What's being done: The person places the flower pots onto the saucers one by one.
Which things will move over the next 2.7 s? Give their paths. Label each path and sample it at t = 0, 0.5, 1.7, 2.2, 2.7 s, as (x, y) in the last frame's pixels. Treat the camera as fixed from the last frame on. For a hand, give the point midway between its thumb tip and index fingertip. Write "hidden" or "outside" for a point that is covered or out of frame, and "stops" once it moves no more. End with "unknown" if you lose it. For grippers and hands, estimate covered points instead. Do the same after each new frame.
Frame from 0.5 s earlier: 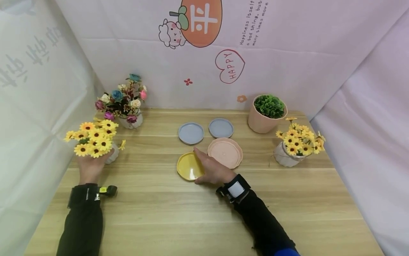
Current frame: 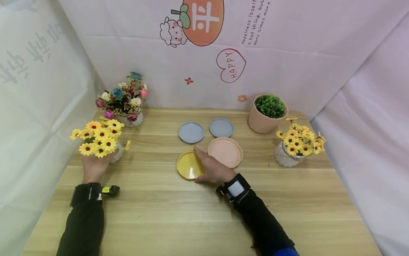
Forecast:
white pot of yellow daisies: hidden (109, 143) (128, 147) (131, 148) (138, 150)

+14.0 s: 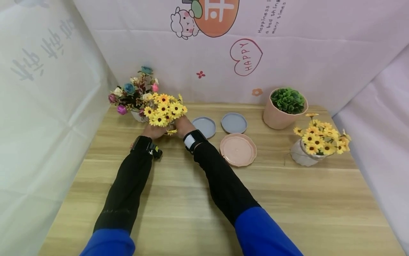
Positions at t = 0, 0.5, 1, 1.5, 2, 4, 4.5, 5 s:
blue-gray saucer: (204, 128) (204, 128) (204, 128) (204, 128) (203, 129) (198, 151) (198, 159) (201, 166)
right hand: (182, 130) (183, 126) (181, 127) (194, 122) (204, 129) (202, 154) (203, 160) (206, 167)

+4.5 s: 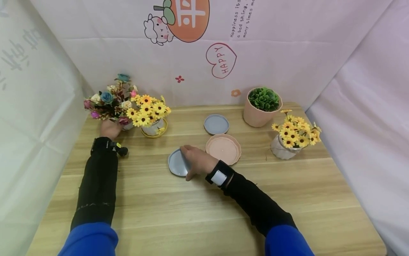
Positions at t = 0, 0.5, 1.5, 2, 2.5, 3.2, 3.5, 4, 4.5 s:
blue-gray saucer: (181, 162) (184, 168) (191, 172) stops
white pot of multicolored roses: (113, 104) (113, 104) hidden hidden hidden (115, 114) (115, 116) (115, 120) (115, 125)
right hand: (186, 163) (190, 169) (196, 173) stops

